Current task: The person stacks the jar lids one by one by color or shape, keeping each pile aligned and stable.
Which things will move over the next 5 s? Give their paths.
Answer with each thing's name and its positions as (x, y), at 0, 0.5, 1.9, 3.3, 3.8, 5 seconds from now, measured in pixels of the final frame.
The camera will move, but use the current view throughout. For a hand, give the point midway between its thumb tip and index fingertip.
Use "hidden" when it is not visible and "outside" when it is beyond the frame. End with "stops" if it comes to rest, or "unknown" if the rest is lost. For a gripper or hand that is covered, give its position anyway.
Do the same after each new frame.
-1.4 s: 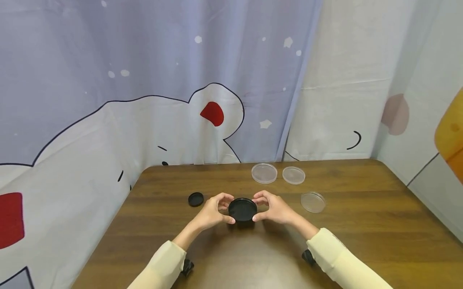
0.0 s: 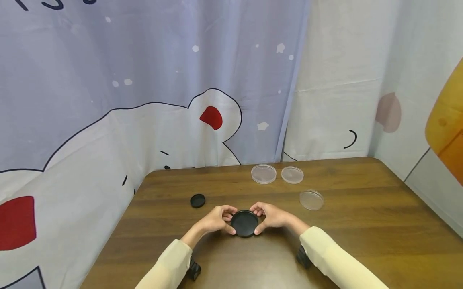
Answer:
left hand: (234, 220) (233, 219) (194, 188) (189, 197) (194, 198) (194, 200)
right hand: (250, 220) (250, 219) (220, 196) (202, 197) stops

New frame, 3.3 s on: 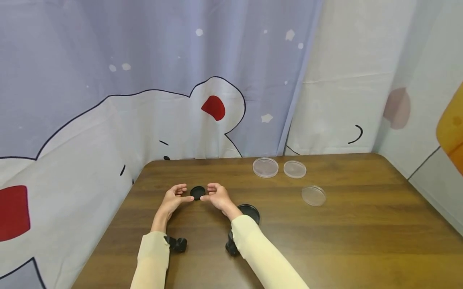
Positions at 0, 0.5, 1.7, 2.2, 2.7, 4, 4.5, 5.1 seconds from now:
small black jar lid: (198, 193) (198, 192) (197, 193) (197, 193) (198, 185) (225, 184) (233, 192) (240, 201)
left hand: (189, 190) (194, 192) (194, 193) (194, 193) (195, 187) (222, 186) (230, 193) (237, 204)
right hand: (203, 190) (202, 190) (199, 192) (198, 192) (200, 186) (228, 184) (236, 192) (242, 200)

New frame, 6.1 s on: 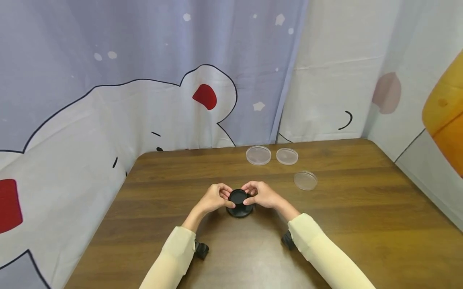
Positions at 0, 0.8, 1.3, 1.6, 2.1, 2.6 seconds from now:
left hand: (232, 199) (230, 201) (231, 202) (230, 202) (230, 200) (228, 184)
right hand: (241, 196) (241, 199) (241, 200) (242, 200) (242, 198) (255, 175)

